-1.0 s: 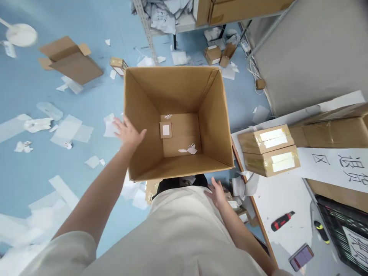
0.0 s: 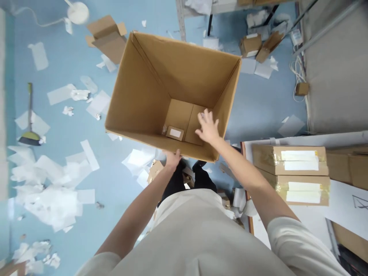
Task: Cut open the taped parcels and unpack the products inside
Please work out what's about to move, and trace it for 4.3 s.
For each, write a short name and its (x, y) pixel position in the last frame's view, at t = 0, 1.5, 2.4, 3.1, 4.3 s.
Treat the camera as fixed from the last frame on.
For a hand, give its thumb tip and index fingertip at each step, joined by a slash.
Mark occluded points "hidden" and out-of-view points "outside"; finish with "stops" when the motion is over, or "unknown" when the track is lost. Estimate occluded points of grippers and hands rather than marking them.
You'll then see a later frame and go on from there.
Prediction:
large deep open cardboard carton: (174, 100) (234, 149) stops
small flat taped parcel with white labels: (175, 133) (175, 133) (179, 135) (180, 128) (277, 242)
left hand: (178, 149)/(166, 145) (177, 152)/(174, 148) (177, 140)/(174, 140) (175, 140)/(171, 139) (219, 207)/(209, 187)
right hand: (197, 130)/(200, 113) (190, 146)/(191, 144) unknown

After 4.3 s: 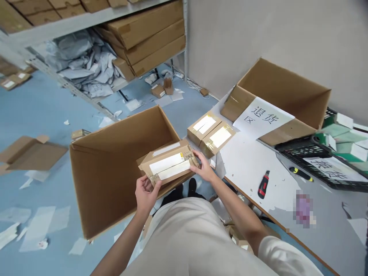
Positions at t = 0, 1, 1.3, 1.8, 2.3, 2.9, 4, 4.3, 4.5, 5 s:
small flat taped parcel with white labels: (168, 163) (256, 171) (256, 166) (250, 166) (255, 166) (252, 167) (255, 165) (253, 164) (255, 163) (251, 167)
left hand: (159, 181)/(150, 176) (240, 170)/(238, 157) (244, 172)/(239, 154) (236, 168)/(234, 158) (240, 161)/(237, 159) (230, 163)/(232, 158) (239, 154)/(237, 155) (235, 165)/(235, 158) (238, 163)/(236, 159) (241, 159)/(237, 158)
right hand: (190, 167)/(191, 151) (266, 190)/(271, 183) (260, 185)/(267, 176) (254, 187)/(261, 178) (267, 182)/(267, 177) (264, 186)/(261, 182) (274, 177)/(266, 175) (261, 183)/(264, 177) (262, 180)/(264, 175) (268, 176)/(262, 180)

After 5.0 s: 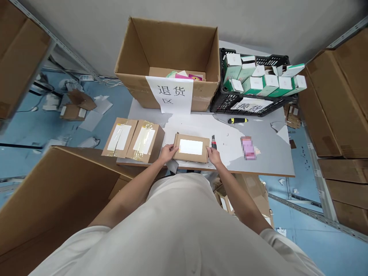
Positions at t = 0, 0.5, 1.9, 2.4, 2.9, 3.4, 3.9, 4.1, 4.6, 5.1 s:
small flat taped parcel with white labels: (191, 148) (191, 148) (191, 141) stops
red and black utility knife: (214, 143) (214, 143) (214, 143) (214, 143) (214, 143) (214, 146) (215, 133) (195, 144) (193, 141) (201, 142)
left hand: (178, 148)/(177, 147) (171, 156)/(172, 149) (182, 147)/(177, 144) (182, 147)/(176, 144) (182, 147)/(176, 142) (182, 157)/(182, 147) (184, 155)/(189, 148) (182, 153)/(188, 148) stops
right hand: (207, 147)/(206, 152) (208, 159)/(209, 152) (241, 152)/(251, 149) (238, 152)/(247, 149) (240, 145)/(250, 140) (212, 152)/(213, 148) (215, 143)/(215, 129) (201, 149)/(190, 141) (201, 144)/(186, 141) (212, 144)/(196, 142)

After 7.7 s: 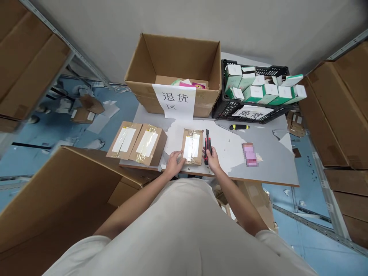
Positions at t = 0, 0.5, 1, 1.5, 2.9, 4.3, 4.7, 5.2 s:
red and black utility knife: (210, 160) (209, 160) (220, 149) (217, 157) (218, 159) (216, 149) (216, 154) (215, 149)
left hand: (184, 157)/(183, 150) (187, 134)/(188, 130) (185, 154)/(179, 137) (189, 158)/(187, 136) (189, 156)/(187, 136) (178, 150)/(177, 146) (180, 162)/(177, 153) (181, 157)/(177, 148)

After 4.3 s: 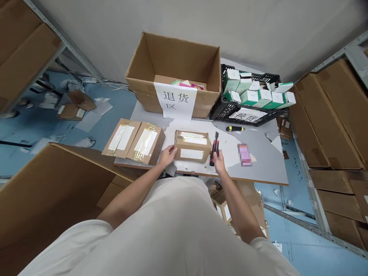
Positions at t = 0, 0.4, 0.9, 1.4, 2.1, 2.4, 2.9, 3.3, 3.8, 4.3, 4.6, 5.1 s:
red and black utility knife: (214, 149) (214, 154) (215, 149) (202, 145) (191, 147) (200, 149) (226, 153) (217, 155) (215, 159) (224, 161) (212, 153) (213, 146)
left hand: (177, 149)/(176, 145) (179, 161)/(175, 152) (181, 156)/(176, 148) (185, 158)/(190, 155) (185, 157)/(189, 155) (184, 158)/(189, 155) (186, 157)/(190, 154) (191, 160)/(191, 137) (191, 158)/(191, 137) (190, 147)/(187, 134) (179, 140)/(178, 140) (185, 152)/(181, 147)
right hand: (214, 152)/(213, 149) (214, 157)/(212, 155) (214, 152)/(213, 151) (204, 150)/(202, 142) (197, 150)/(185, 146) (208, 151)/(196, 148) (236, 162)/(225, 152) (221, 162)/(218, 151) (219, 170)/(216, 159) (223, 163)/(223, 160) (212, 154)/(210, 153) (212, 149)/(211, 148)

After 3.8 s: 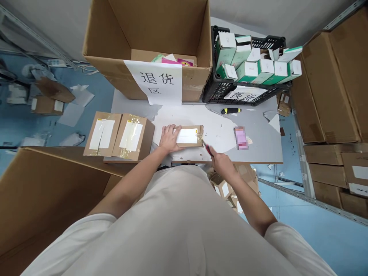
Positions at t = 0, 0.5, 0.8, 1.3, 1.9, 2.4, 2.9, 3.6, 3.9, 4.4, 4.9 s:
red and black utility knife: (208, 150) (218, 150) (205, 142) (206, 135) (210, 136) (210, 146) (207, 147) (222, 153) (212, 141) (213, 152) (213, 152)
left hand: (183, 149)/(181, 127) (181, 138)/(176, 123) (168, 131)/(168, 130) (176, 144)/(171, 138) (170, 138)/(163, 134) (182, 151)/(179, 128) (184, 152)/(179, 128) (184, 152)/(178, 128) (182, 161)/(183, 147) (181, 162)/(182, 147) (179, 161)/(180, 146)
right hand: (213, 160)/(210, 148) (217, 153)/(218, 149) (205, 144)/(203, 142) (205, 138)/(204, 137) (209, 138)/(208, 137) (214, 154)/(212, 142) (211, 159)/(207, 145) (222, 163)/(228, 151) (214, 151)/(215, 143) (191, 140)/(186, 127) (192, 132)/(187, 130)

